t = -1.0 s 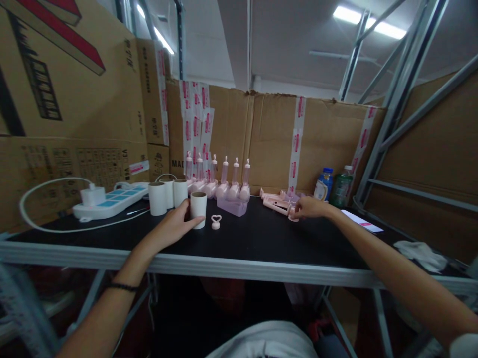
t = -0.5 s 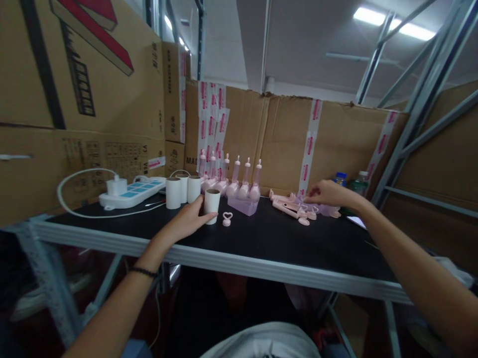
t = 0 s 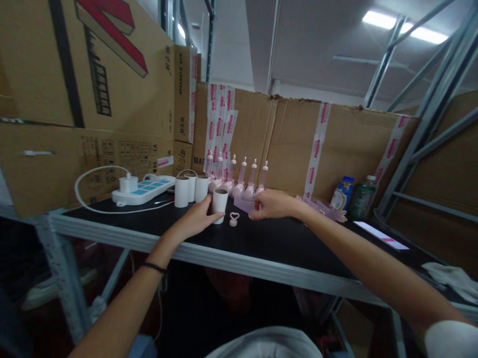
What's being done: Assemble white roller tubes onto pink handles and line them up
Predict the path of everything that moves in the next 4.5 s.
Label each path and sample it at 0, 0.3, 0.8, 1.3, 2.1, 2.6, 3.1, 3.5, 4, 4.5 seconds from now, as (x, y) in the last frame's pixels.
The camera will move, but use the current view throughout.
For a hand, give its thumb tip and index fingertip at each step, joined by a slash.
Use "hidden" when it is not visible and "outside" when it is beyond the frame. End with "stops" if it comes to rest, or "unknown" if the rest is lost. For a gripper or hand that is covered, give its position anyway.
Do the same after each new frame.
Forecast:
round pink end cap: (310, 224) (310, 224) (310, 224) (310, 224) (311, 223) (310, 223) (289, 195) (260, 226) stops
right hand: (252, 216)/(259, 211) (245, 227)/(253, 222) (262, 204)/(270, 203) (307, 220)/(320, 225) (313, 223)/(323, 228) (307, 223)/(316, 226) (287, 198)/(295, 201) (257, 229)/(266, 228) (254, 202)/(252, 200) (251, 200)/(255, 198)

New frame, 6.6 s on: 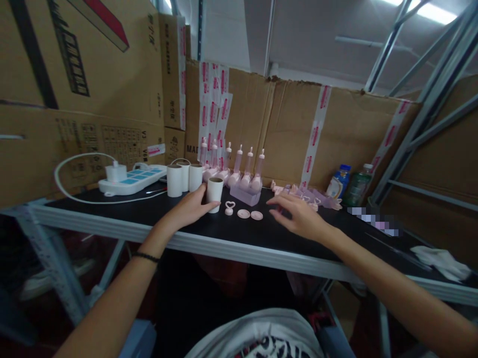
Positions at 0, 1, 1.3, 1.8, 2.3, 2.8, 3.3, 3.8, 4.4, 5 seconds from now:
white roller tube: (215, 195) (212, 193) (217, 183) (257, 213) (259, 214) stops
round pink end cap: (256, 215) (273, 227) (276, 228) (277, 227) (281, 221) (278, 187) (264, 189) (265, 191) (263, 196) (262, 197)
left hand: (219, 202)/(214, 194) (218, 200)/(213, 190) (227, 193)/(220, 177) (262, 226)/(261, 207) (265, 211)/(262, 196) (264, 213)/(259, 190) stops
right hand: (273, 213)/(267, 207) (277, 234)/(273, 232) (278, 232)/(277, 233) (279, 230)/(277, 224) (287, 226)/(277, 217) (282, 192)/(278, 181) (271, 194)/(264, 183) (276, 198)/(269, 183) (272, 202)/(264, 192) (271, 205)/(266, 194)

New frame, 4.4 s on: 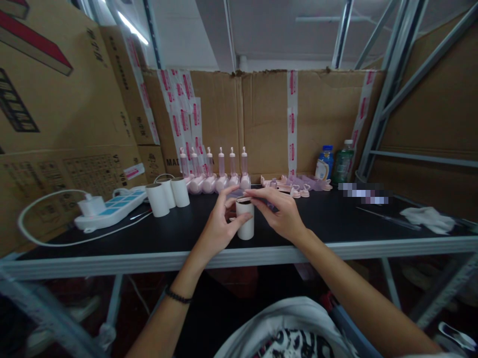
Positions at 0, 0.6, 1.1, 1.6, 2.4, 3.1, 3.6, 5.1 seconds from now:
left hand: (251, 215)/(240, 190) (253, 214)/(242, 191) (252, 214)/(242, 192) (235, 206)/(230, 188) (249, 211)/(254, 205) (247, 211)/(253, 207) (248, 210)/(253, 207) (230, 209)/(235, 189)
right hand: (255, 203)/(244, 195) (254, 206)/(246, 197) (256, 207)/(250, 190) (257, 206)/(252, 192) (258, 208)/(255, 208) (258, 209)/(254, 209) (258, 209)/(255, 209) (264, 206)/(261, 185)

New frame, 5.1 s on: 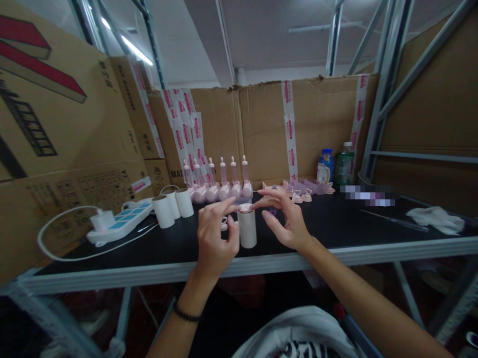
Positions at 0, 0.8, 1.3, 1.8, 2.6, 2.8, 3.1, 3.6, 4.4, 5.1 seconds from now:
right hand: (264, 215)/(261, 194) (263, 216)/(259, 196) (263, 215)/(259, 196) (264, 216)/(259, 196) (264, 216)/(259, 197) (264, 216)/(259, 197) (264, 216)/(259, 197) (263, 215)/(258, 197) (258, 217)/(253, 192) (254, 222)/(249, 198)

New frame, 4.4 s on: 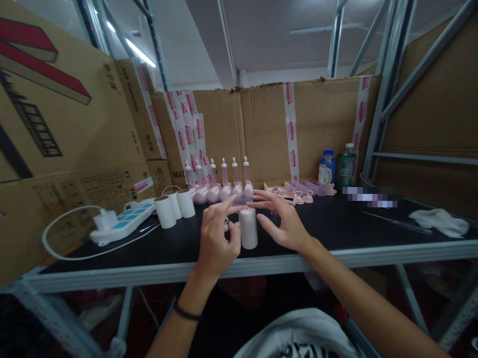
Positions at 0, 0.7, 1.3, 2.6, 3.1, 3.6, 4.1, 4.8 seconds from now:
white roller tube: (249, 229) (249, 229) (237, 221) (215, 203) (216, 202) stops
round pink end cap: (247, 211) (247, 211) (231, 204) (194, 200) stops
left hand: (232, 223)/(237, 198) (232, 218)/(239, 203) (240, 216)/(236, 198) (211, 203)/(199, 193) (211, 203)/(199, 193) (211, 204)/(199, 194) (211, 204)/(200, 195) (208, 200)/(199, 193)
right hand: (259, 218)/(254, 193) (256, 223)/(250, 199) (248, 225)/(240, 216) (237, 214)/(237, 192) (238, 214)/(236, 192) (237, 212)/(240, 186) (238, 210)/(240, 186) (236, 211)/(236, 192)

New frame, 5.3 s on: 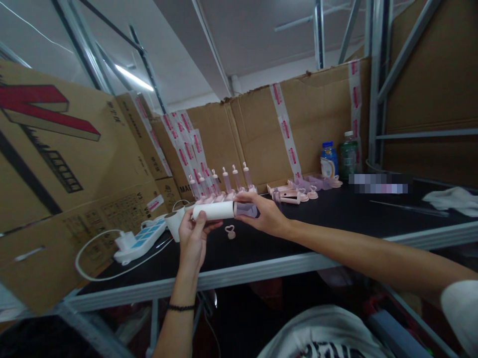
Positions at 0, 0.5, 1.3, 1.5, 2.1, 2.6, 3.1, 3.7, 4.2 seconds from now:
white roller tube: (214, 211) (214, 212) (214, 212) (217, 216) (234, 234) (235, 236) (238, 223) (215, 211) (213, 210)
round pink end cap: (235, 209) (236, 210) (236, 211) (235, 223) (243, 253) (244, 256) (242, 244) (225, 227) (223, 225)
round pink end cap: (193, 212) (194, 213) (194, 213) (199, 209) (224, 216) (226, 217) (232, 203) (206, 195) (204, 196)
left hand: (205, 211)/(204, 207) (207, 212)/(204, 208) (207, 213)/(204, 207) (208, 212)/(207, 203) (227, 222)/(222, 206) (229, 224)/(224, 207) (233, 230)/(227, 205) (219, 215)/(205, 198) (217, 216)/(203, 200)
right hand: (238, 219)/(235, 198) (239, 219)/(237, 199) (240, 220)/(235, 201) (236, 232)/(230, 207) (242, 263)/(223, 208) (241, 261)/(222, 207) (239, 250)/(227, 193) (275, 162)/(272, 147) (285, 186)/(286, 184)

